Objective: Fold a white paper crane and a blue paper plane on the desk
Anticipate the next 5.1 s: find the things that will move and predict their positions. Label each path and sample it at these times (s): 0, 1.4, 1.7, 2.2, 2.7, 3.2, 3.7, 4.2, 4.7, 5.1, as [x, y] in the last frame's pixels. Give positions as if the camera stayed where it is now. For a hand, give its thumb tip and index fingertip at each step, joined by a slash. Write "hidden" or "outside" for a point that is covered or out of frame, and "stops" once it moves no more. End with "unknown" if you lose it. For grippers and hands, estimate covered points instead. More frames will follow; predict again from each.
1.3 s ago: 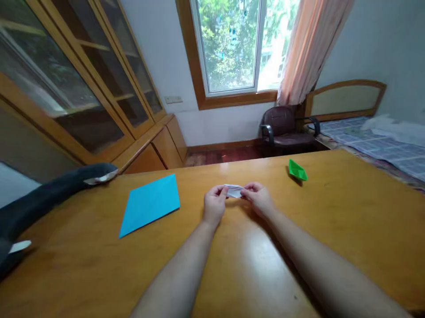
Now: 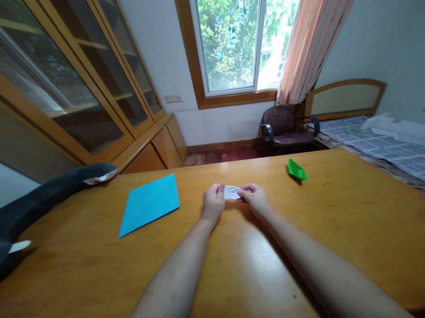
white folded paper crane: [232, 193] [235, 193] [234, 197] [236, 191] [233, 191] [236, 191] [241, 190] [241, 190] [240, 193] [238, 193]
left hand: [224, 185]/[224, 195] [233, 193]/[229, 188] [238, 205]/[230, 184] [241, 202]/[234, 201] [241, 203]/[237, 198] [235, 198]/[238, 192] [237, 199]/[241, 195] [236, 199]/[238, 198] stops
right hand: [236, 192]/[241, 192] [240, 191]/[241, 192] [239, 193]/[239, 193] [240, 191]/[244, 190] [234, 198]/[233, 195] [235, 197]/[235, 194] [237, 195]/[235, 192] [238, 195]/[236, 190] [236, 199]/[231, 197] [243, 193]/[239, 190]

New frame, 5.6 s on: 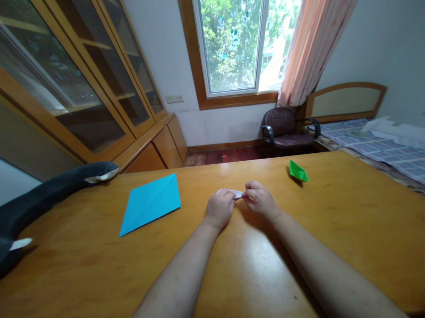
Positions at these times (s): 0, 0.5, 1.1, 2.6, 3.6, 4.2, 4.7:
white folded paper crane: [237, 194] [236, 195] [235, 193] [229, 191] [235, 198] [238, 213] [239, 213]
left hand: [233, 199]/[236, 199] [232, 199]/[236, 196] [227, 197]/[229, 191] [232, 196]/[225, 188] [231, 197]/[227, 195] [238, 208]/[237, 208] [235, 206]/[234, 205]
right hand: [245, 195]/[243, 201] [242, 196]/[239, 200] [245, 194]/[242, 199] [238, 196]/[235, 197] [240, 195]/[244, 195] [237, 207]/[241, 206] [240, 209]/[244, 205]

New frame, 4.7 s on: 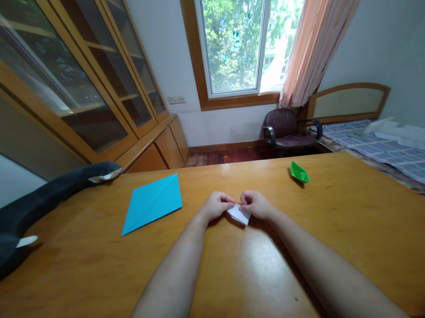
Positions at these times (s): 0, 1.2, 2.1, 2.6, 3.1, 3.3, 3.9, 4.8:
white folded paper crane: [240, 214] [237, 188] [239, 194] [239, 197] [238, 196] [238, 196] [238, 197] [236, 188]
left hand: [236, 207]/[235, 205] [239, 198]/[231, 190] [237, 199]/[236, 198] [233, 200]/[237, 200] [240, 198]/[236, 205] [239, 197]/[230, 200] [238, 195]/[228, 197] [233, 192]/[237, 194]
right hand: [241, 209]/[245, 206] [241, 195]/[240, 184] [243, 198]/[242, 198] [246, 197]/[243, 199] [240, 196]/[249, 197] [240, 196]/[250, 197] [237, 196]/[243, 195] [238, 195]/[237, 192]

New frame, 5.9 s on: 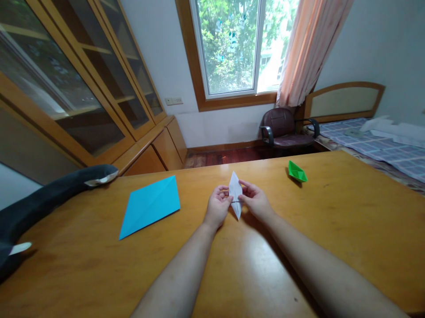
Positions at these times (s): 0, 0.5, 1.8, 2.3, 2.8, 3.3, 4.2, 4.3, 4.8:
left hand: [236, 196]/[228, 189] [237, 200]/[230, 191] [236, 199]/[233, 197] [237, 197]/[232, 196] [238, 195]/[234, 203] [238, 195]/[232, 197] [233, 192]/[233, 196] stops
right hand: [237, 197]/[237, 181] [237, 198]/[238, 194] [240, 203]/[240, 205] [244, 194]/[247, 193] [239, 195]/[239, 192] [237, 196]/[238, 193] [236, 199]/[237, 199] stops

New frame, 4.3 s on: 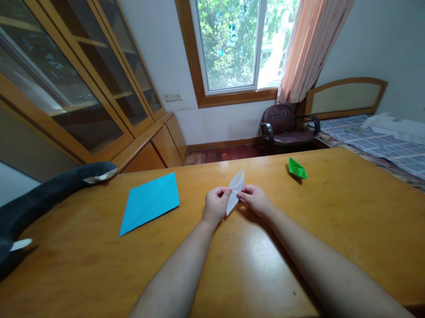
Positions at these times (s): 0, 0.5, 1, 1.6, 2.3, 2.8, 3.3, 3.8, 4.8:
white folded paper crane: [234, 193] [236, 191] [240, 186] [244, 184] [236, 195] [236, 194] [233, 198] [231, 209] [228, 222]
left hand: [233, 189]/[232, 193] [231, 187]/[235, 193] [244, 197]/[239, 190] [244, 196]/[241, 196] [237, 191]/[233, 198] [239, 194]/[238, 196] [239, 197]/[236, 194] [236, 207]/[235, 200] [242, 208]/[237, 210]
right hand: [236, 195]/[237, 196] [238, 190]/[237, 194] [240, 189]/[237, 189] [242, 187]/[240, 187] [235, 193]/[237, 198] [235, 193]/[241, 198] [234, 195]/[240, 199] [244, 188]/[242, 188] [239, 202]/[238, 201]

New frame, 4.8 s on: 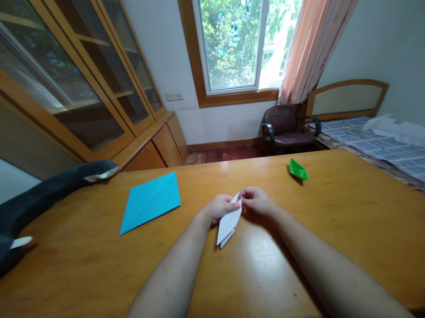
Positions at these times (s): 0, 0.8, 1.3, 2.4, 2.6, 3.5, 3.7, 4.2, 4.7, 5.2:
white folded paper crane: [229, 222] [227, 213] [230, 208] [232, 209] [232, 208] [231, 212] stops
left hand: [243, 208]/[238, 210] [239, 200]/[233, 205] [239, 195]/[236, 199] [239, 193]/[238, 198] [238, 192]/[238, 198] [239, 193]/[236, 199] [239, 192]/[236, 200] [238, 192]/[236, 198] [238, 193]/[235, 199] [234, 189]/[228, 195]
right hand: [240, 202]/[239, 201] [240, 199]/[241, 207] [239, 197]/[239, 199] [237, 193]/[240, 194] [239, 193]/[240, 193] [237, 195]/[239, 198] [237, 195]/[240, 198] [239, 192]/[241, 197] [237, 195]/[243, 200] [231, 205]/[237, 210]

